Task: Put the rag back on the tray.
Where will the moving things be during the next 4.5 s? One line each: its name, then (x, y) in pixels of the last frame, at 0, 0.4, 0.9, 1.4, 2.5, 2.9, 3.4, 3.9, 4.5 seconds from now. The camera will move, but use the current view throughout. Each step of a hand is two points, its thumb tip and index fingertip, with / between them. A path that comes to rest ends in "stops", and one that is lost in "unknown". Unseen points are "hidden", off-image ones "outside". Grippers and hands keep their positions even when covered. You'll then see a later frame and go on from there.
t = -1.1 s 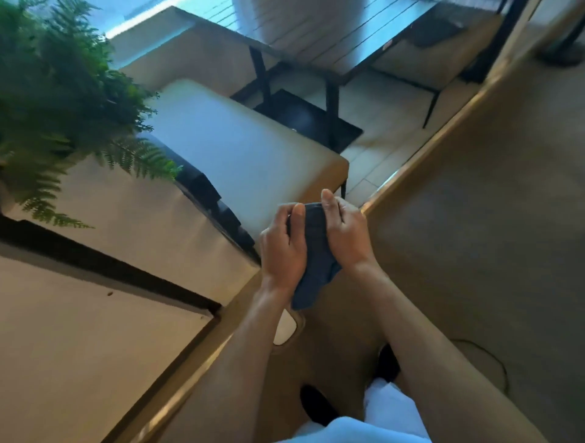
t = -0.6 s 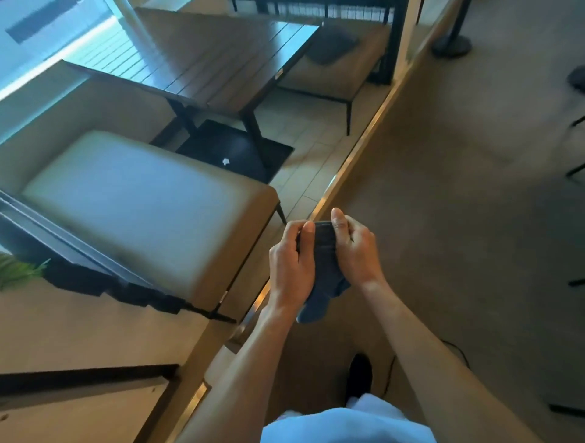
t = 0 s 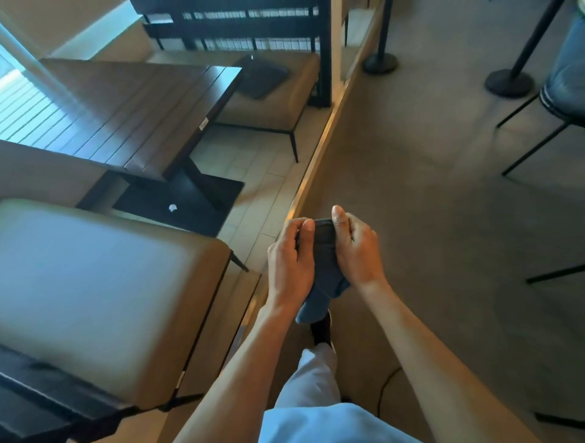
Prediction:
dark blue rag: (324, 267) (320, 159) (332, 97) (356, 37) outside outside outside (272, 11) (262, 61)
left hand: (307, 222)/(314, 226) (306, 125)/(313, 129) (321, 70)/(325, 74) (344, 13)/(348, 15) outside outside outside (257, 0)/(260, 4) (250, 58)/(253, 61)
right hand: (337, 208)/(333, 239) (332, 115)/(329, 137) (341, 62)/(338, 81) (359, 8)/(356, 27) outside outside outside outside/(266, 9) (251, 55)/(258, 61)

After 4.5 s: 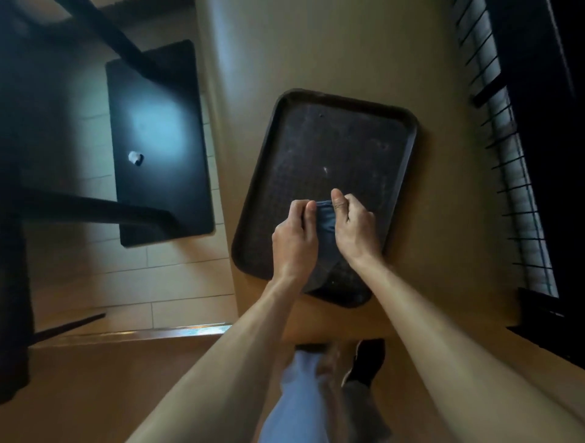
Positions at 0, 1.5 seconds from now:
dark blue rag: (326, 239) (324, 273)
left hand: (310, 204)/(314, 210) (299, 309)/(280, 267)
right hand: (336, 190)/(335, 215) (361, 296)/(359, 264)

